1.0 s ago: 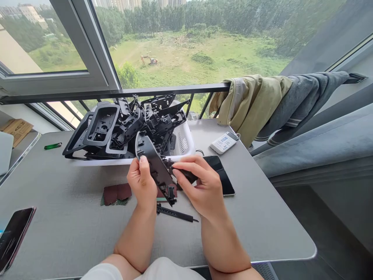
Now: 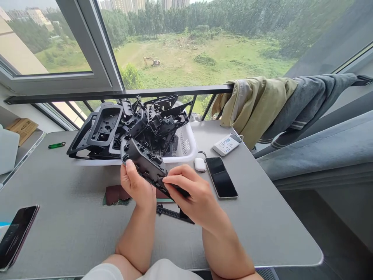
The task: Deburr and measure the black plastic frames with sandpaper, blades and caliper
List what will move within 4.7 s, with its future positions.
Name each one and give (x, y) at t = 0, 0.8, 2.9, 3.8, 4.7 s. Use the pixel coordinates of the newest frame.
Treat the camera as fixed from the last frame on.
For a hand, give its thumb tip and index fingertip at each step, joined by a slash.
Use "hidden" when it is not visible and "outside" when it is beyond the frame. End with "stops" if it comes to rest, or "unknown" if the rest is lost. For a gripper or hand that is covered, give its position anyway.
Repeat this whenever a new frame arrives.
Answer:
black plastic frame: (146, 163) (158, 163) (167, 171) (171, 178) (174, 174)
folded dark sandpaper: (181, 196) (190, 182) (194, 189) (200, 186) (200, 193)
left hand: (128, 159)/(137, 163) (140, 152)/(146, 159) (153, 152)/(156, 156) (160, 153)/(161, 160) (161, 153)/(164, 165)
right hand: (173, 180)/(165, 183) (181, 171)/(176, 171) (188, 169)/(186, 170) (201, 167)/(203, 167) (195, 175)/(193, 176)

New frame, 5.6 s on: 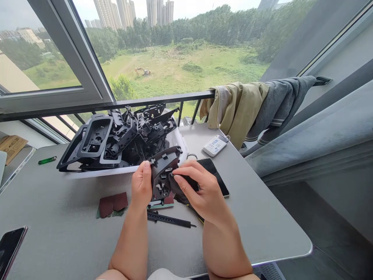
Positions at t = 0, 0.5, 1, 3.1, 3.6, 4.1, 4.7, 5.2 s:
black plastic frame: (164, 173) (154, 169) (146, 166) (142, 171) (137, 169) stops
folded dark sandpaper: (184, 186) (178, 185) (173, 186) (174, 194) (181, 187) (176, 186) (175, 187) (177, 190)
right hand: (179, 177)/(173, 179) (166, 181)/(164, 185) (166, 180)/(161, 180) (167, 186)/(163, 186) (174, 178)/(171, 178) (171, 180)/(165, 182) stops

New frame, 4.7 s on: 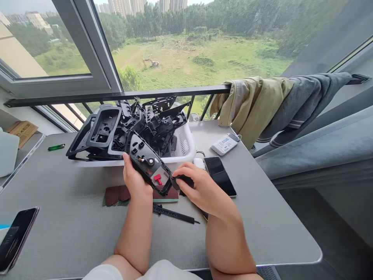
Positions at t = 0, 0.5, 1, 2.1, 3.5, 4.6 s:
black plastic frame: (148, 163) (146, 163) (138, 165) (138, 164) (128, 167) (122, 171)
folded dark sandpaper: (183, 183) (184, 186) (175, 186) (171, 196) (181, 175) (185, 178)
black caliper: (172, 213) (172, 213) (172, 213) (172, 213) (172, 213) (169, 187)
left hand: (122, 152)/(134, 157) (120, 154)/(129, 153) (114, 158)/(121, 153) (116, 159)/(123, 155) (97, 157)/(107, 154) (94, 157)/(101, 157)
right hand: (177, 178)/(170, 179) (180, 177)/(173, 179) (171, 182)/(162, 186) (167, 196)/(159, 200) (180, 187)/(174, 182) (171, 189)/(163, 185)

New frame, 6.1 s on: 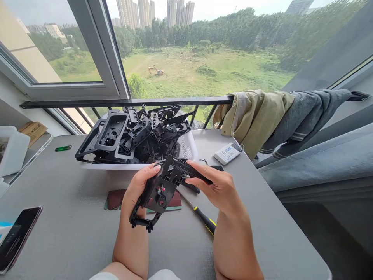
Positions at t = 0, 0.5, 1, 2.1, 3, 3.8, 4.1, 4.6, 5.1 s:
black plastic frame: (159, 191) (154, 156) (162, 172) (152, 155) (130, 173) (154, 181) (173, 195) (171, 177) (166, 174)
black caliper: (191, 170) (210, 155) (185, 158) (191, 161) (184, 160) (196, 159) (213, 157) (210, 152) (187, 157)
left hand: (162, 165)/(163, 169) (151, 159)/(145, 156) (142, 161)/(158, 169) (162, 178)/(159, 166) (166, 168)/(157, 160) (186, 174)/(184, 175) (174, 167)/(179, 174) (166, 172)/(165, 163) (161, 172)/(158, 157)
right hand: (188, 178)/(183, 163) (205, 165)/(205, 152) (182, 169)/(180, 157) (194, 170)/(191, 158) (185, 170)/(183, 157) (202, 159)/(183, 150) (221, 162)/(197, 153) (202, 161)/(203, 150) (187, 167)/(187, 155)

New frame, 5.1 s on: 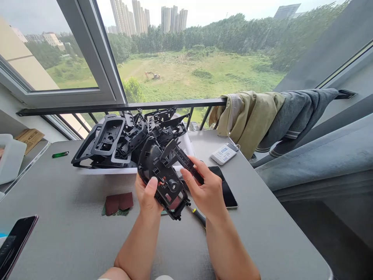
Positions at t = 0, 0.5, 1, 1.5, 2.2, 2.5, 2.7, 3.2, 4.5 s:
black plastic frame: (161, 177) (161, 176) (163, 172) (173, 175) (151, 174) (115, 176) (109, 179) (131, 214) (149, 229)
black caliper: (182, 159) (180, 161) (213, 180) (219, 171) (195, 174) (173, 191) (165, 215) (169, 233) (169, 233)
small red T-shaped tool: (157, 191) (157, 191) (157, 191) (157, 191) (157, 191) (157, 191) (157, 191) (153, 189) (165, 203)
left hand: (155, 175)/(153, 160) (158, 176)/(152, 161) (178, 186)/(163, 175) (184, 189)/(174, 187) (154, 174)/(147, 169) (101, 170)/(102, 168) (91, 172)/(96, 168) (120, 190)/(124, 185) (161, 212)/(154, 211)
right hand: (182, 169)/(182, 157) (178, 168)/(178, 159) (183, 174)/(182, 180) (186, 175)/(182, 181) (182, 176)/(189, 188) (184, 197)/(189, 204) (176, 218)/(176, 224) (153, 188)/(156, 182) (160, 194)/(162, 187)

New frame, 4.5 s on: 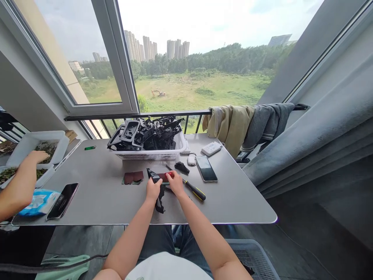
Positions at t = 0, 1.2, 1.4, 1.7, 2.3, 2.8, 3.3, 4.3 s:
black plastic frame: (156, 189) outside outside hidden hidden hidden hidden hidden
black plastic frame: hidden hidden hidden hidden (151, 139) (161, 142) (153, 169) (150, 144)
left hand: (164, 178)/(160, 179) outside outside/(297, 276) (238, 197)/(241, 192) (148, 147)/(148, 142) (148, 145)/(152, 146) (144, 160)/(153, 160) (142, 136)/(149, 136)
right hand: (164, 172)/(165, 169) outside outside (233, 200)/(229, 196) (152, 136)/(154, 132) (160, 148)/(161, 148) (185, 163)/(182, 166) (166, 141)/(166, 138)

